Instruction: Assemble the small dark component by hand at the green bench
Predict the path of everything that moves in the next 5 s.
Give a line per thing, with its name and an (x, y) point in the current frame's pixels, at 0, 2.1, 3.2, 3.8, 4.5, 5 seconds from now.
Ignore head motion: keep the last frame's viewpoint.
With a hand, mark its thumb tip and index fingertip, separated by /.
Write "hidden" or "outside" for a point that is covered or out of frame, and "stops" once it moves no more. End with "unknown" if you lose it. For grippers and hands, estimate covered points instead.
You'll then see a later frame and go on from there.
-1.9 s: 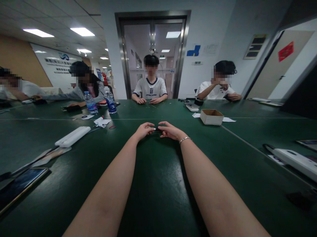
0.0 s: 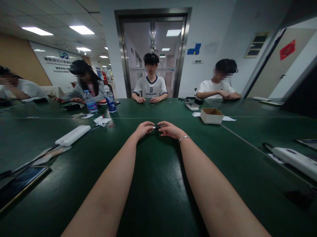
small black cylindrical component with metal ring: (156, 128) (138, 137) hidden hidden (18, 198) (18, 198)
small black cylindrical component with metal ring: (306, 196) hidden (184, 136) (157, 129) stops
left hand: (153, 127)/(154, 125) (139, 138)/(140, 136) unknown
right hand: (158, 129)/(158, 125) (195, 141)/(189, 134) (180, 143)/(178, 140) (154, 134)/(153, 131) (153, 130)/(155, 128) (154, 132)/(154, 129)

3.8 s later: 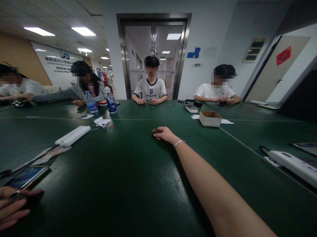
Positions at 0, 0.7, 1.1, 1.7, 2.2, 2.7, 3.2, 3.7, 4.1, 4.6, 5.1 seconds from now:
right hand: (153, 136)/(153, 133) (152, 132)/(155, 130) (153, 134)/(153, 131) (158, 129)/(157, 126) (158, 128)/(158, 126) (158, 129)/(157, 126) (158, 130)/(157, 126) (158, 129)/(157, 126) (159, 127)/(158, 127) (158, 128)/(158, 126) (157, 130)/(157, 126)

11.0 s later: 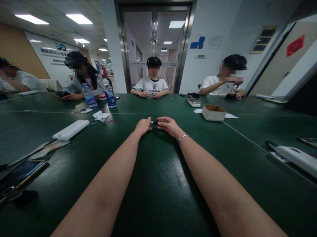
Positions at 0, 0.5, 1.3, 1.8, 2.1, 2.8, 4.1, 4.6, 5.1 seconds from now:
left hand: (151, 117)/(151, 127) (152, 118)/(151, 125) (152, 117)/(150, 128) (152, 119)/(151, 125) (153, 120)/(151, 124) (151, 120)/(152, 120) stops

